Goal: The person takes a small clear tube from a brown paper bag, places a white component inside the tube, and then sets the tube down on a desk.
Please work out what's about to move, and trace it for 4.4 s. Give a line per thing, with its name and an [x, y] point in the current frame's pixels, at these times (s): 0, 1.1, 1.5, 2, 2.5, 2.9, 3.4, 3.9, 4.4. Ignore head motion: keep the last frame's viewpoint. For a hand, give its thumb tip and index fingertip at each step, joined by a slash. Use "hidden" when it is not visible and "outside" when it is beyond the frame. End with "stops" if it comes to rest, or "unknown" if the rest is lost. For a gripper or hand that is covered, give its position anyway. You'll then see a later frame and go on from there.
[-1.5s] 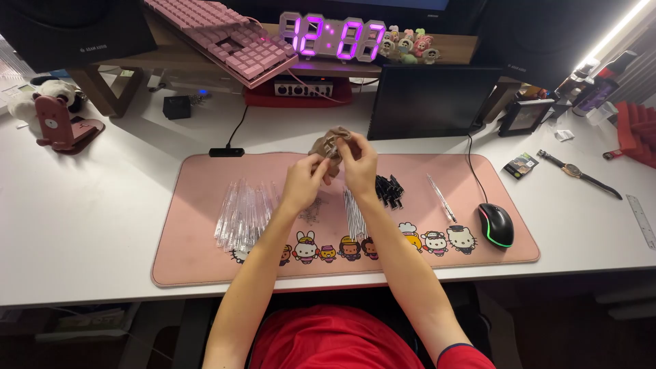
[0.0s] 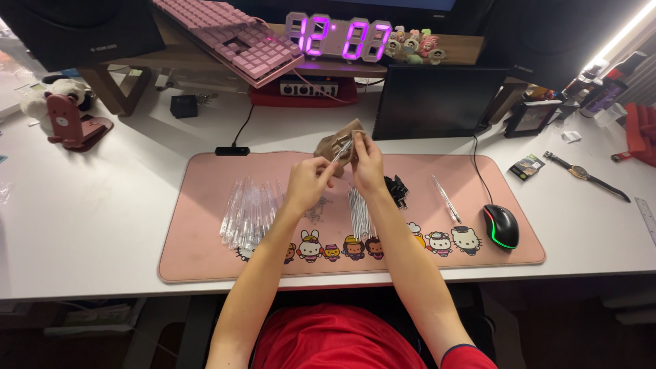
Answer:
clear plastic pen tube: [338, 155] [335, 151] [339, 152] [331, 151] [314, 146] [326, 148] [338, 141] [344, 138] [345, 136]
left hand: [339, 164]/[337, 174] [336, 159]/[337, 171] [337, 161]/[338, 172] [330, 154]/[331, 151] [323, 147]/[324, 137] [323, 149]/[328, 156] [330, 150]/[331, 164] stops
right hand: [356, 133]/[350, 129] [344, 134]/[342, 132] [354, 133]/[351, 132] [352, 133]/[351, 131] [347, 135]/[345, 136] [341, 137]/[339, 135] [339, 139]/[337, 139] [338, 141]/[334, 139] [342, 141]/[338, 134]

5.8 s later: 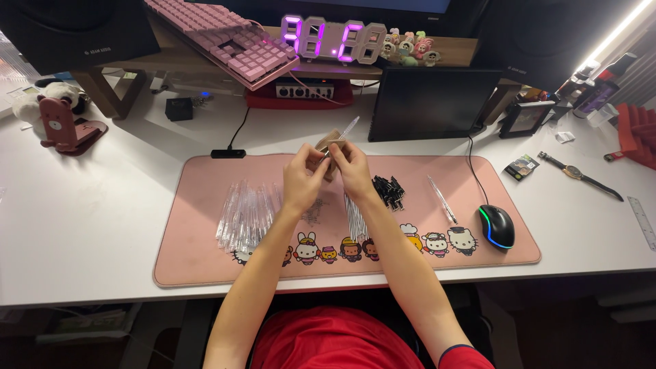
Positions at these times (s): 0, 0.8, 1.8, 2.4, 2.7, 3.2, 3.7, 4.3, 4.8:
clear plastic pen tube: [338, 138] [341, 146] [335, 152] [332, 158] [333, 158] [325, 149] [320, 150] [281, 141] [281, 140]
left hand: [333, 161]/[326, 159] [330, 161]/[327, 161] [329, 161]/[326, 159] [324, 158]/[332, 174] [323, 162]/[332, 170] [327, 154]/[324, 143] [326, 152]/[323, 143] [274, 137]/[283, 135] [275, 137]/[285, 130]
right hand: [332, 145]/[329, 143] [350, 135]/[343, 134] [350, 132]/[344, 134] [358, 130]/[351, 130] [356, 131]/[350, 131] [354, 131]/[348, 136] [351, 136]/[348, 143] [333, 123]/[337, 119] [324, 201]/[325, 196]

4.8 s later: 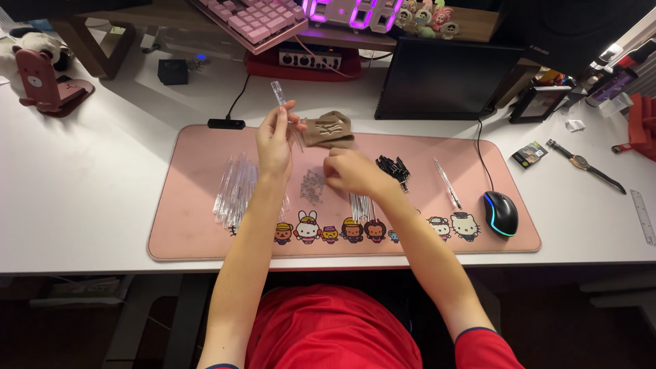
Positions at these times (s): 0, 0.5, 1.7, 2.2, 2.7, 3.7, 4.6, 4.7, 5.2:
clear plastic pen tube: [287, 114] [286, 113] [339, 151] stops
left hand: [281, 109]/[292, 103] [282, 110]/[292, 103] [341, 150]/[352, 148] [341, 151]/[352, 149] [338, 148]/[350, 146] stops
right hand: [329, 181]/[330, 175] [331, 177]/[329, 170] [366, 127]/[362, 111] [365, 126]/[368, 117] [367, 124]/[366, 121] [356, 128]/[350, 125] stops

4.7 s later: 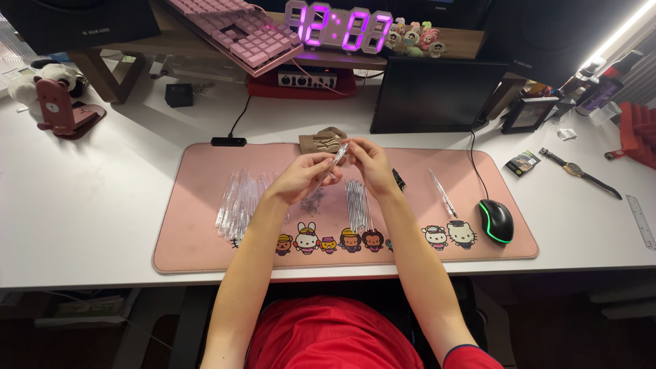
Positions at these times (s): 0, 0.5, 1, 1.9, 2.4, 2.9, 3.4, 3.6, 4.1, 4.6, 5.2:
clear plastic pen tube: [333, 164] [333, 163] [333, 162] [330, 162] [321, 157] [281, 140] [188, 177] [192, 188] [195, 193] [198, 195] [205, 207]
left hand: [332, 159]/[344, 157] [332, 158]/[343, 157] [332, 157]/[344, 156] [330, 157]/[340, 154] [321, 150]/[326, 143] [282, 135]/[281, 124] [183, 177]/[182, 173] [186, 189]/[184, 184] [192, 195]/[187, 191] [195, 199]/[188, 193] [261, 177]/[261, 176]
right hand: [350, 142]/[342, 139] [350, 143]/[342, 139] [349, 143]/[341, 139] [355, 140]/[346, 133] [369, 175]/[369, 177] [380, 206]/[386, 212] [376, 206]/[382, 209] [378, 207]/[383, 210] [374, 205]/[382, 208] [373, 204]/[379, 206] [354, 178]/[367, 182]

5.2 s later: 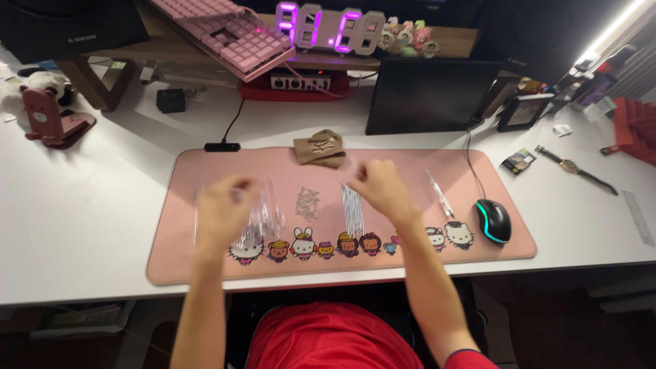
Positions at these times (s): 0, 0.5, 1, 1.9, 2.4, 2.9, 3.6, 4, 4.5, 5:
brown cloth pouch: [320, 149] [320, 149] [308, 150] [328, 145] [326, 146] [328, 146] [327, 144] [331, 144] [335, 143] [327, 145]
thin white pen refill: [348, 174] [321, 145] [291, 141] [315, 143] [324, 150] [326, 152] [326, 152] [331, 152] [330, 153] [326, 145]
left hand: [255, 184]/[255, 183] [327, 168]/[324, 153] [299, 155]/[296, 149] [320, 156]/[315, 149] [328, 162]/[328, 160] [326, 162]/[326, 160] [328, 157]/[327, 160] [328, 160]/[328, 163] [325, 158]/[324, 162] [325, 151]/[327, 156]
right hand: [350, 182]/[362, 186] [318, 149]/[322, 151] [309, 154]/[311, 143] [332, 138]/[331, 136] [326, 144]/[324, 145] [331, 142]/[330, 145] [333, 140]/[331, 141] [338, 134]/[334, 137] [347, 128]/[342, 131] [326, 140]/[324, 139]

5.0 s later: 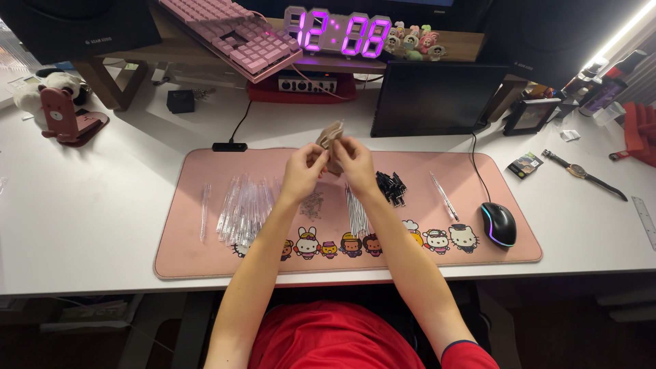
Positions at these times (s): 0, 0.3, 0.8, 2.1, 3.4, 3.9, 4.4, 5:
thin white pen refill: [330, 145] [332, 148] [337, 160] [309, 138] [333, 141] [337, 145] [335, 148] [338, 153]
left hand: [329, 151]/[331, 156] [333, 156]/[333, 159] [329, 158]/[346, 149] [313, 138]/[317, 129] [333, 160]/[332, 152] [334, 161]/[334, 153] [339, 161]/[336, 158] [336, 163]/[335, 162]
right hand: [331, 140]/[329, 139] [338, 138]/[334, 140] [347, 136]/[341, 139] [350, 136]/[343, 137] [333, 144]/[331, 144] [341, 138]/[336, 141] [338, 139]/[336, 145] [348, 132]/[343, 136]

